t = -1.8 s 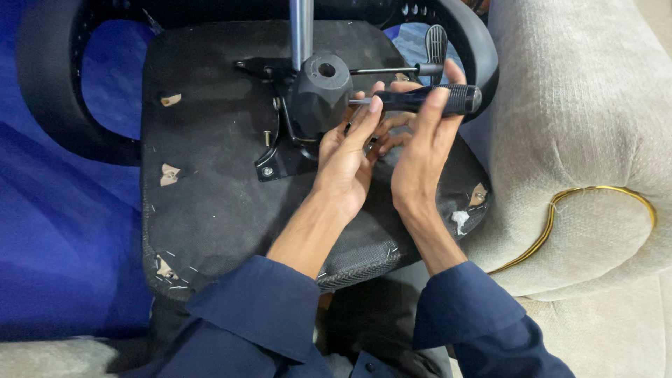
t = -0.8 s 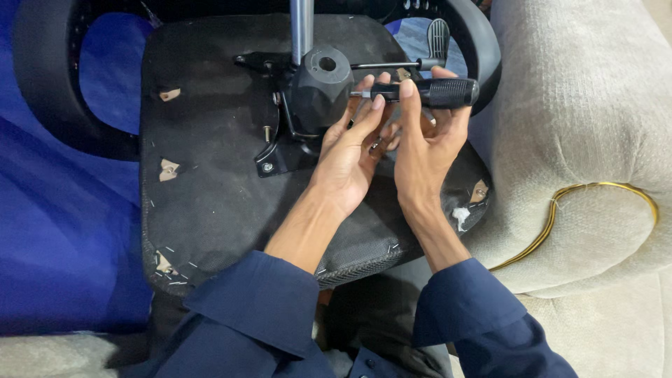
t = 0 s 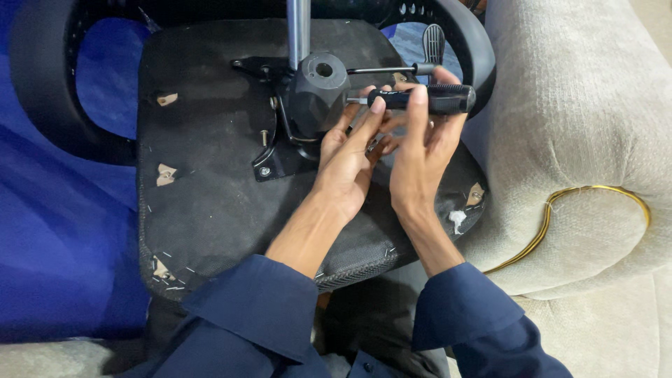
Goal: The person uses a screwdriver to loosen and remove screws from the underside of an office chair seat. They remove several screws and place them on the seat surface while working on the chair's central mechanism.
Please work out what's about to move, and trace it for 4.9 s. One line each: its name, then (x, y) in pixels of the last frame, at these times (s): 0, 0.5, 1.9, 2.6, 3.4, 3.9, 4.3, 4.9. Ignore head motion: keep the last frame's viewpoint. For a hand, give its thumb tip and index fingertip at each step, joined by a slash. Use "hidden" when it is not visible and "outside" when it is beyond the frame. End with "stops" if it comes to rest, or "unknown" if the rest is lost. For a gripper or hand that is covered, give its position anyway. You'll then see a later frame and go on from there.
right hand: (420, 98)/(434, 77) (419, 88)/(429, 75) (409, 100)/(446, 68) (403, 94)/(443, 69) (405, 101)/(437, 75) (399, 98)/(432, 77) stops

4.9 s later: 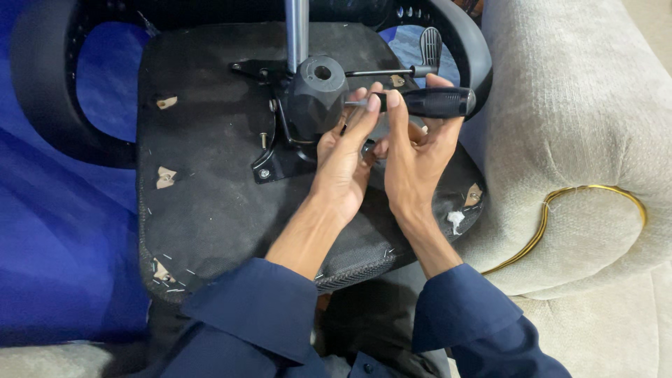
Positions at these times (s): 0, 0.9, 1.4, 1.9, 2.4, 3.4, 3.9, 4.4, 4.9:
left hand: (372, 107)/(370, 97) (371, 99)/(372, 98) (374, 100)/(377, 104) (372, 92)/(381, 105) (370, 95)/(385, 106) (375, 90)/(388, 103) (366, 94)/(372, 107) stops
right hand: (393, 98)/(430, 75) (391, 103)/(433, 74) (388, 104)/(431, 73) (384, 104)/(428, 72) (383, 107)/(429, 76) (387, 107)/(429, 77) (386, 107)/(428, 75) (391, 114)/(430, 84) (394, 112)/(431, 82)

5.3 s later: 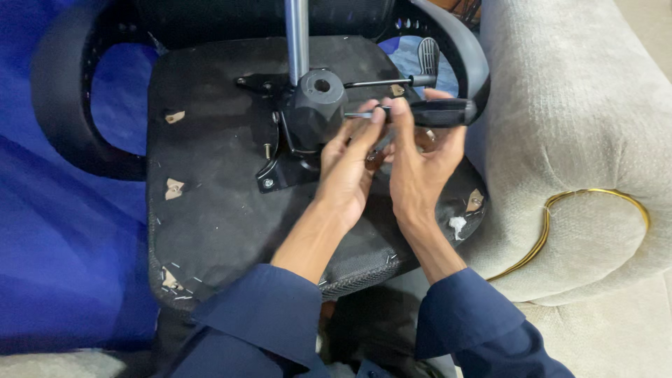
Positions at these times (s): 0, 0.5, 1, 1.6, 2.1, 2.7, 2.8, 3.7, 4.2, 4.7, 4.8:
black-handled screwdriver: (415, 113) (425, 111) (430, 111) (392, 103) (391, 118) (369, 137) (368, 136) (365, 135) (365, 133) (392, 126) (388, 134)
left hand: (375, 115)/(378, 103) (389, 123)/(396, 120) (383, 134)/(379, 102) (385, 139)/(386, 128) (294, 152)/(268, 126) (275, 131)/(270, 106) (275, 138)/(268, 110) (278, 138)/(274, 108) (279, 136)/(279, 107) (281, 138)/(274, 116) (278, 132)/(276, 116)
right hand: (399, 108)/(422, 98) (420, 101)/(450, 91) (419, 97)/(451, 89) (375, 111)/(400, 89) (377, 113)/(386, 101) (362, 149)/(345, 119) (364, 149)/(347, 120) (364, 149)/(351, 123) (366, 148)/(352, 121) (379, 114)/(379, 102) (382, 139)/(369, 112)

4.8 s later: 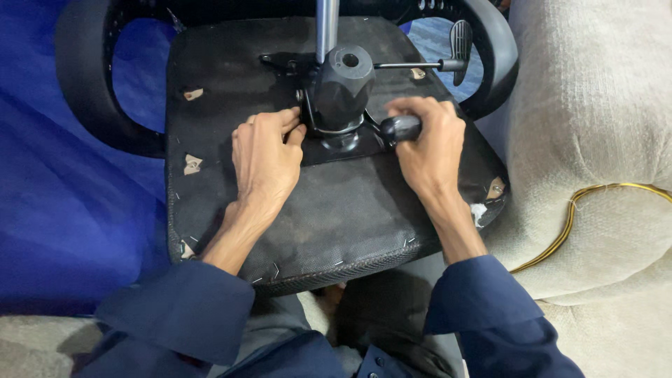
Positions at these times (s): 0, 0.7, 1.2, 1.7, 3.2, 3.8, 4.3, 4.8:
black-handled screwdriver: (412, 127) (405, 139) (402, 142) (400, 136) (405, 130) (389, 116) (372, 115) (367, 114)
chair tilt mechanism with knob, lever and steel post: (339, 98) (337, 98) (337, 99) (334, 98) (334, 98) (336, 91) (326, 89) (330, 91)
left hand: (301, 123)/(299, 107) (291, 146)/(281, 143) (292, 153)/(278, 158) (291, 158)/(276, 160) (327, 143)/(294, 95) (311, 134)/(296, 88) (277, 159)/(274, 148) (281, 157)/(277, 151)
right hand: (406, 132)/(393, 105) (397, 144)/(395, 132) (393, 146)/(396, 133) (399, 149)/(402, 131) (384, 122)/(395, 118) (383, 121)/(375, 74) (372, 118)/(361, 99) (361, 105)/(361, 98)

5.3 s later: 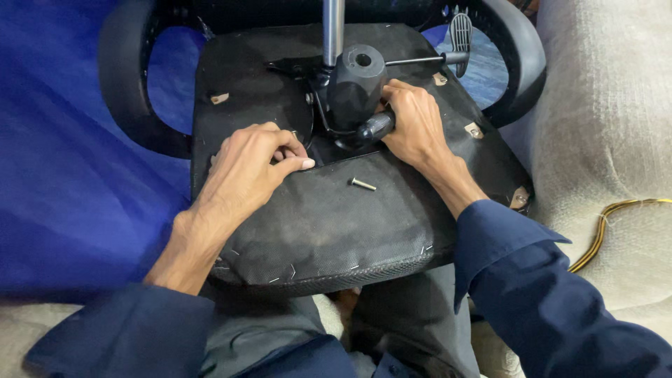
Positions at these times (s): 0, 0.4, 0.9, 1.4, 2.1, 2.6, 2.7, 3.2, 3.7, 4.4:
black-handled screwdriver: (386, 122) (390, 124) (391, 125) (390, 126) (403, 129) (429, 130) (447, 122) (467, 117) (444, 135) (402, 196)
black office chair: (350, 153) (350, 153) (350, 153) (350, 153) (350, 153) (350, 153) (350, 153) (350, 153) (346, 154) (310, 151)
long silver screw: (295, 136) (295, 136) (307, 149) (317, 160) (379, 169) stops
left hand: (307, 166)/(301, 157) (305, 168)/(300, 159) (307, 164)/(298, 158) (319, 144)/(308, 144) (377, 154)/(353, 138) (373, 135)/(314, 89) (373, 132)/(315, 87) (372, 127)/(336, 96) (372, 121)/(342, 99) (364, 129)/(339, 115)
right hand: (384, 122)/(385, 112) (397, 134)/(382, 104) (398, 134)/(385, 101) (398, 135)/(383, 104) (406, 138)/(388, 114) (430, 129)/(413, 103) (436, 99)/(436, 92) (454, 88)/(473, 91) (426, 118)/(458, 114) (378, 181)/(425, 149)

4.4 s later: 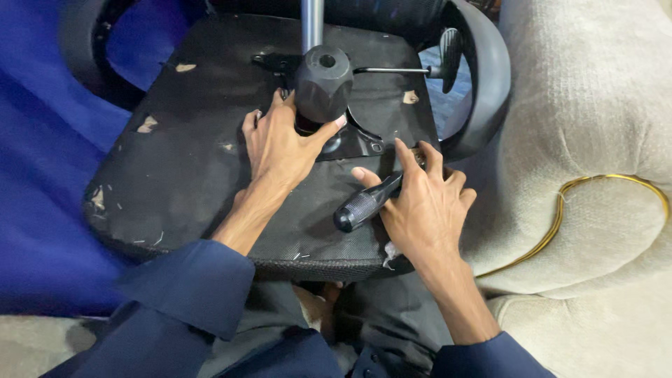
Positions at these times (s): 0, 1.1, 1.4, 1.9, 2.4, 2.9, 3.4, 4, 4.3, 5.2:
black-handled screwdriver: (380, 193) (461, 91) (460, 93) (450, 87) (453, 88) (479, 78) (488, 63) (491, 61) (489, 60) (497, 59)
chair tilt mechanism with knob, lever and steel post: (319, 99) (329, 102) (329, 102) (329, 102) (329, 102) (338, 103) (351, 110) (353, 115) (358, 117) (361, 114)
left hand: (342, 124)/(317, 109) (419, 146)/(414, 128) (399, 152)/(406, 135) (402, 144)/(416, 137) (337, 125)/(277, 76) (360, 126)/(326, 92) (373, 139)/(339, 94) (384, 137)/(347, 87) (427, 156)/(431, 132) (422, 153)/(431, 141)
right hand: (355, 177)/(404, 145) (483, 77)/(443, 71) (468, 81)/(442, 78) (457, 79)/(429, 86) (464, 79)/(433, 84) (483, 77)/(467, 63) (482, 75)/(477, 54) (483, 74)/(483, 49) (484, 75)/(479, 49) (491, 77)/(479, 58)

